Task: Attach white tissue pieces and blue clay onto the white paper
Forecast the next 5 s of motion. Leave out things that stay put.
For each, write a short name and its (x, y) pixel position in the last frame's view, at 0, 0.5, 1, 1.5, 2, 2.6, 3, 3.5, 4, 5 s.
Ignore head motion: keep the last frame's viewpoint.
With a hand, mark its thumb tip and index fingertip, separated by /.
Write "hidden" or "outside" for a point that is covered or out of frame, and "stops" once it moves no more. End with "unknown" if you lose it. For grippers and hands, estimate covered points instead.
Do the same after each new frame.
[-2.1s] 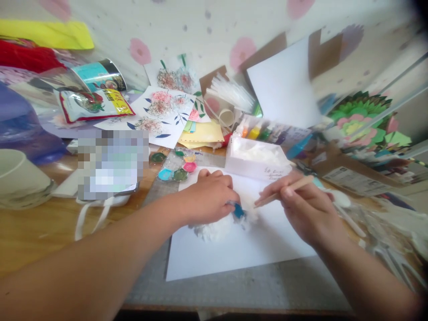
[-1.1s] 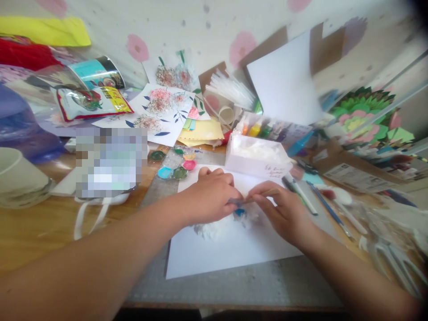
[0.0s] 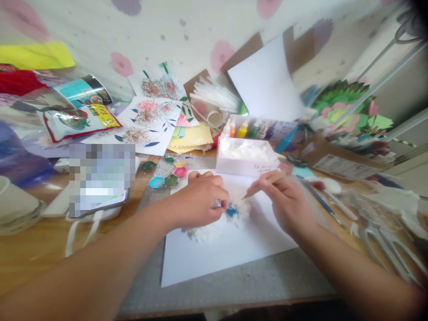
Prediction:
wooden tweezers: (259, 188) (248, 199) (278, 176) (274, 182) (262, 205) (265, 201) (254, 203) (249, 204) (248, 202) (315, 235)
small white tissue piece: hidden hidden hidden (260, 185) (236, 202) (234, 209) (236, 213) (237, 214) (239, 215) hidden
left hand: (219, 207)/(224, 215) (215, 203)/(226, 212) (220, 204)/(237, 208) (222, 203)/(236, 206) (222, 203)/(230, 208) (225, 209)/(236, 204) (226, 210)/(235, 206) (227, 209)/(234, 206) (225, 201)/(234, 206) (233, 221)/(241, 225)
right hand: (259, 181)/(255, 193) (246, 196)/(243, 202) (278, 172)/(273, 179) (273, 177)/(269, 185) (258, 206)/(252, 207) (263, 201)/(253, 205) (249, 206)/(244, 210) (246, 204)/(243, 210) (243, 199)/(241, 206) (313, 229)/(303, 231)

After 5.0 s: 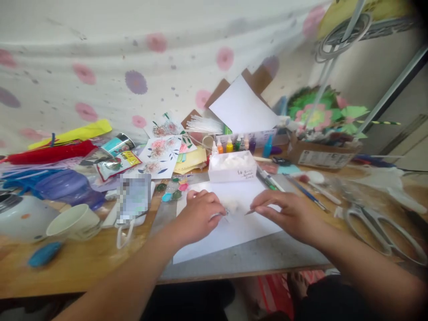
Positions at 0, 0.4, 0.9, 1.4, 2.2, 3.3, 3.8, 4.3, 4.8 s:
wooden tweezers: (261, 209) (242, 211) (241, 213) (245, 205) (242, 209) (239, 209) (260, 184) (247, 157) (254, 144)
left hand: (218, 214)/(226, 217) (217, 226)/(226, 221) (217, 226)/(226, 225) (219, 227)/(226, 225) (231, 243)/(233, 231) (236, 249)/(235, 233) (214, 198)/(219, 194) (208, 193)/(214, 193) (208, 192)/(214, 192)
right hand: (257, 205)/(255, 209) (236, 211)/(233, 214) (235, 213)/(233, 215) (240, 203)/(239, 207) (237, 209)/(235, 210) (234, 207)/(234, 210) (261, 176)/(256, 185) (243, 152)/(244, 159) (254, 141)/(253, 146)

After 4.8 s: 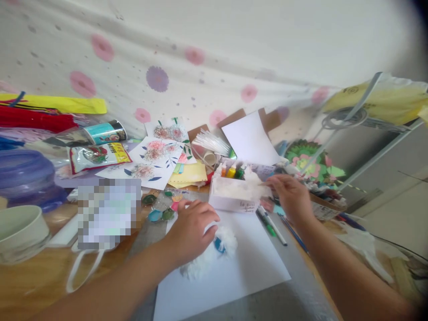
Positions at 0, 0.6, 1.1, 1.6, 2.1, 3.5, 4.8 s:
wooden tweezers: (270, 183) (278, 219) (275, 232) (276, 234) (278, 228) (245, 245) (248, 247)
bunch of white tissue pieces: (254, 187) (256, 225) stops
left hand: (214, 225)/(219, 225) (218, 231)/(222, 232) (219, 229)/(222, 230) (221, 230)/(224, 230) (221, 232)/(223, 231) (225, 251)/(223, 257) (231, 236)/(231, 244)
right hand: (272, 180)/(268, 184) (281, 215)/(275, 220) (273, 227)/(270, 234) (277, 225)/(273, 233) (280, 221)/(277, 226) (242, 243)/(240, 247) (240, 250)/(239, 251)

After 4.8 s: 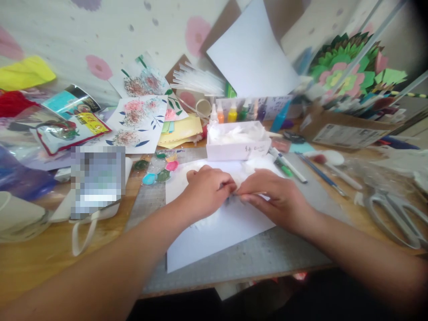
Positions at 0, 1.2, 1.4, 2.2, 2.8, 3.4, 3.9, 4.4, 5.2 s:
wooden tweezers: (251, 193) (295, 167) (286, 167) (284, 161) (271, 173) (287, 160) (248, 197) (246, 190) (244, 197)
small white tissue piece: hidden hidden hidden hidden (238, 201) (215, 184) (228, 194) (232, 195) (230, 198)
left hand: (233, 186)/(234, 194) (220, 198)/(231, 201) (219, 196)/(229, 198) (218, 191)/(225, 194) (232, 201)/(237, 177) (220, 184)/(219, 187) (217, 185)/(218, 190) (222, 197)/(221, 206) (226, 200)/(224, 205)
right hand: (242, 198)/(240, 200) (290, 158)/(288, 168) (283, 162)/(278, 169) (283, 148)/(283, 157) (272, 160)/(270, 171) (290, 145)/(288, 156) (242, 200)/(238, 201) (245, 186)/(241, 190) (239, 200)/(235, 202)

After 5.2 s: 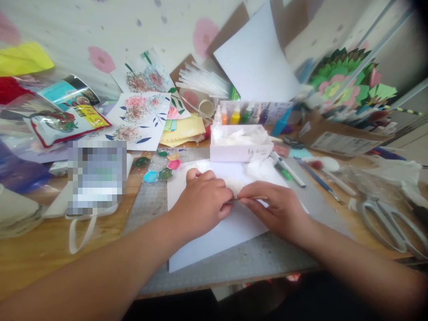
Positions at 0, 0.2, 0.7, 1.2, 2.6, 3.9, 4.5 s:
wooden tweezers: (249, 198) (249, 199) (274, 180) (290, 176) (290, 176) (284, 178) (246, 183)
left hand: (229, 201)/(227, 205) (221, 191)/(221, 196) (220, 197)/(224, 205) (225, 201)/(232, 201) (220, 201)/(236, 207) (224, 205)/(232, 214) (221, 211)/(229, 214)
right hand: (243, 200)/(239, 203) (243, 199)/(238, 203) (283, 173)/(279, 182) (285, 173)/(282, 180) (294, 167)/(290, 175) (283, 169)/(283, 176) (244, 173)/(245, 180)

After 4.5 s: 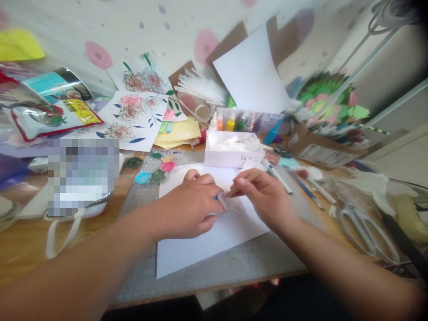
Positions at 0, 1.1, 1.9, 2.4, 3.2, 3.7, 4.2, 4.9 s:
wooden tweezers: (238, 188) (234, 198) (282, 185) (277, 185) (233, 197) (240, 192) (238, 200) (266, 174)
left hand: (213, 215)/(220, 218) (208, 202)/(218, 206) (209, 203)/(217, 211) (210, 209)/(224, 214) (211, 220)/(218, 223) (206, 205)/(213, 212) (206, 201)/(217, 208) (212, 216)/(224, 216)
right hand: (237, 178)/(237, 185) (227, 199)/(227, 206) (282, 173)/(281, 180) (283, 176)/(283, 183) (230, 196)/(229, 202) (240, 184)/(238, 191) (236, 194)/(235, 200) (266, 166)/(263, 174)

